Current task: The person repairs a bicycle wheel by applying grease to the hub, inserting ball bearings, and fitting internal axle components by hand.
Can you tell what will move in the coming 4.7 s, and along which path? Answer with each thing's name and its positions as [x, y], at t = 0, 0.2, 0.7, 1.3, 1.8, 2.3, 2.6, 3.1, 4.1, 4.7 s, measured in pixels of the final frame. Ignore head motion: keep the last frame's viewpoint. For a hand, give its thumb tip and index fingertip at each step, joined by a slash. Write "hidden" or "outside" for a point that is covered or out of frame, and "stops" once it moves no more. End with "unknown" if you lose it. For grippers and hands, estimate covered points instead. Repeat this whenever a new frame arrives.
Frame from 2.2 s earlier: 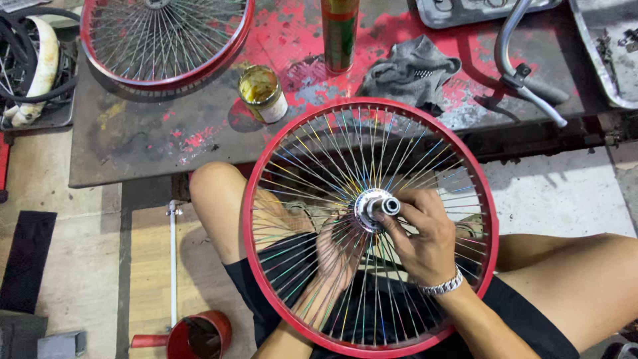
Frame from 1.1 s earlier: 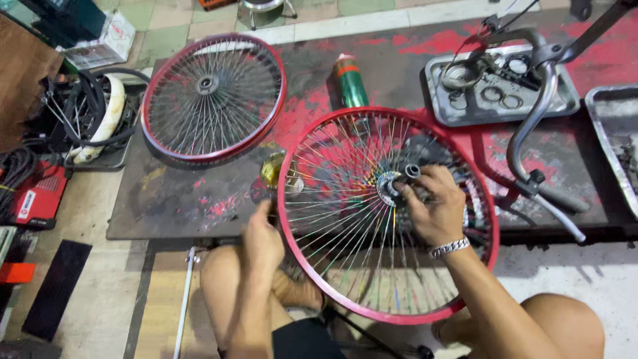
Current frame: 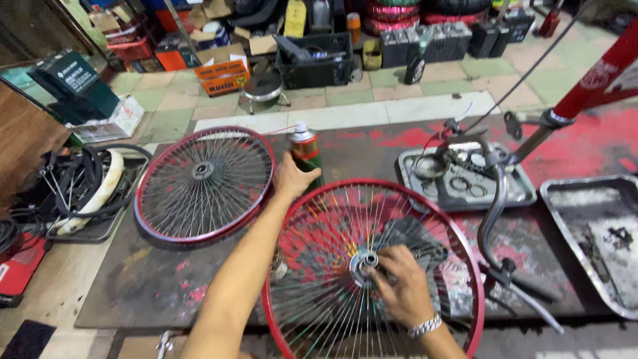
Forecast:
red-rimmed spoked bicycle wheel: [367, 272] [366, 277] [370, 283] [377, 287] [374, 287] [369, 284] [370, 284] [374, 285] [376, 282] [370, 279]
aerosol spray can: [306, 157] [298, 170] [308, 174] stops
left hand: [319, 172]/[292, 157] [312, 184]/[286, 164] [377, 263]/[358, 245] [372, 278]/[381, 273] [379, 278]/[370, 257] [375, 264]/[369, 253] [376, 263]/[366, 250] [378, 274]/[384, 248] [377, 269]/[381, 243] [375, 269]/[379, 258]
right hand: [367, 271]/[374, 260] [368, 273]/[375, 263] [370, 275]/[374, 260] [376, 277]/[379, 270] [378, 279]/[377, 261] [369, 268]/[370, 257] [370, 270]/[371, 259] [371, 272]/[374, 258] [375, 264]/[377, 254] [376, 273]/[376, 259]

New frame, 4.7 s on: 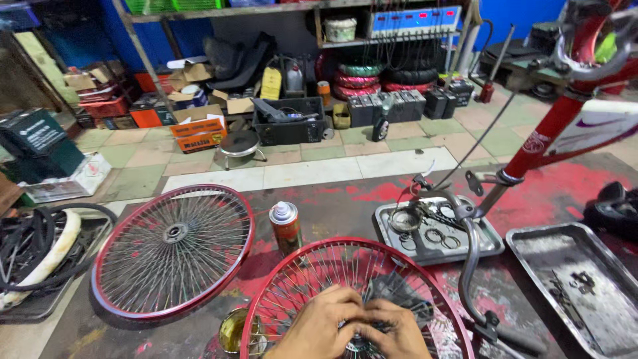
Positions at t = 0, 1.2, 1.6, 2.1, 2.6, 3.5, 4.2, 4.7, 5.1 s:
left hand: [361, 326]/[363, 315] [365, 327]/[364, 302] [365, 325]/[368, 304] [361, 329]/[370, 299] [364, 322]/[367, 302] [367, 324]/[363, 303] [363, 323]/[363, 303] [362, 326]/[365, 296] [367, 328]/[362, 301]

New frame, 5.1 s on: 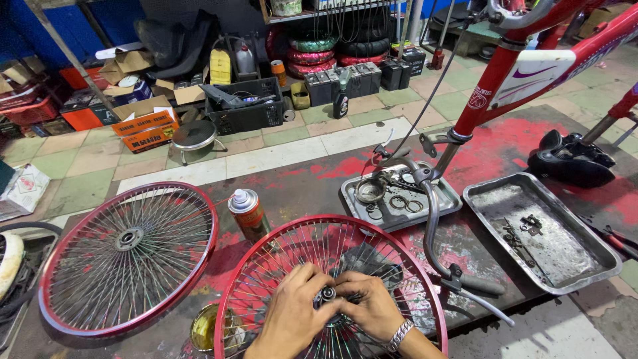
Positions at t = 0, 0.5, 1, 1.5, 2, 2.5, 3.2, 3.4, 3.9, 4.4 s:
left hand: [340, 307]/[333, 281] [333, 305]/[337, 282] [339, 309]/[331, 279] [332, 304]/[334, 275] [335, 308]/[330, 263] [334, 304]/[334, 264] [328, 307]/[334, 261] [332, 305]/[331, 270] [330, 305]/[327, 262] [334, 304]/[333, 270]

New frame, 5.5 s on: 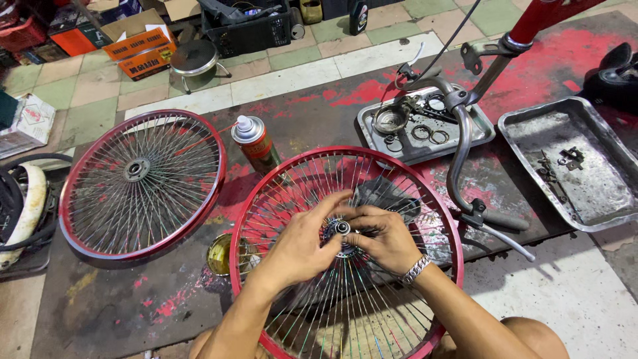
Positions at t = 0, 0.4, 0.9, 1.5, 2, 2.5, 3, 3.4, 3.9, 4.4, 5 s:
left hand: [344, 239]/[347, 194] [345, 239]/[345, 198] [347, 236]/[347, 202] [349, 238]/[343, 199] [341, 241]/[343, 191] [350, 236]/[345, 198] [341, 237]/[347, 191] [352, 235]/[343, 204] [349, 229]/[344, 220] [347, 228]/[344, 221] [346, 230]/[344, 225]
right hand: [346, 240]/[347, 227] [348, 239]/[346, 224] [347, 237]/[344, 220] [347, 238]/[346, 225] [347, 239]/[345, 225] [347, 237]/[345, 223] [347, 238]/[345, 226] [350, 236]/[346, 221] [345, 237]/[345, 222] [351, 273]/[351, 220] [343, 243]/[348, 206]

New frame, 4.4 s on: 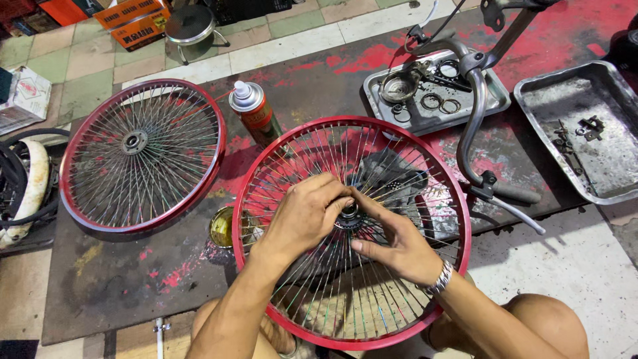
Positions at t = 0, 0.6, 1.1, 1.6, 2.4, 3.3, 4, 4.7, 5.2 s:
left hand: [350, 201]/[346, 193] [348, 204]/[347, 198] [349, 203]/[344, 198] [349, 199]/[344, 193] [344, 217]/[356, 175] [354, 214]/[357, 184] [350, 211]/[357, 175] [353, 217]/[366, 176] [357, 213]/[355, 187]
right hand: [354, 246]/[354, 193] [345, 217]/[351, 179] [366, 229]/[364, 194] [375, 228]/[369, 194] [351, 216]/[352, 202] [351, 214]/[353, 200] [350, 215]/[351, 198] [352, 215]/[354, 203] [353, 215]/[355, 204]

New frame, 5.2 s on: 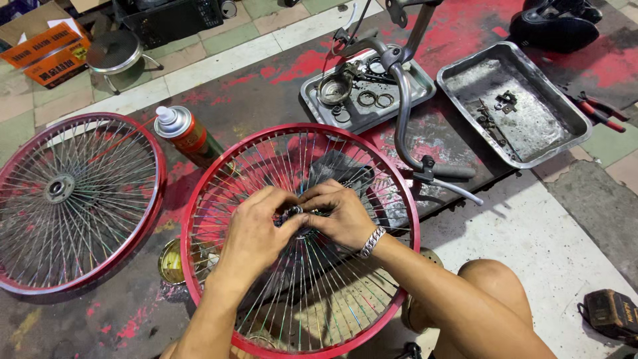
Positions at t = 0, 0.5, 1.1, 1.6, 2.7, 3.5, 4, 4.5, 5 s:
left hand: [301, 220]/[296, 194] [299, 223]/[295, 178] [298, 221]/[297, 177] [303, 218]/[292, 183] [297, 222]/[298, 180] [301, 218]/[287, 183] [312, 217]/[287, 186] [290, 224]/[290, 183] [302, 222]/[290, 198]

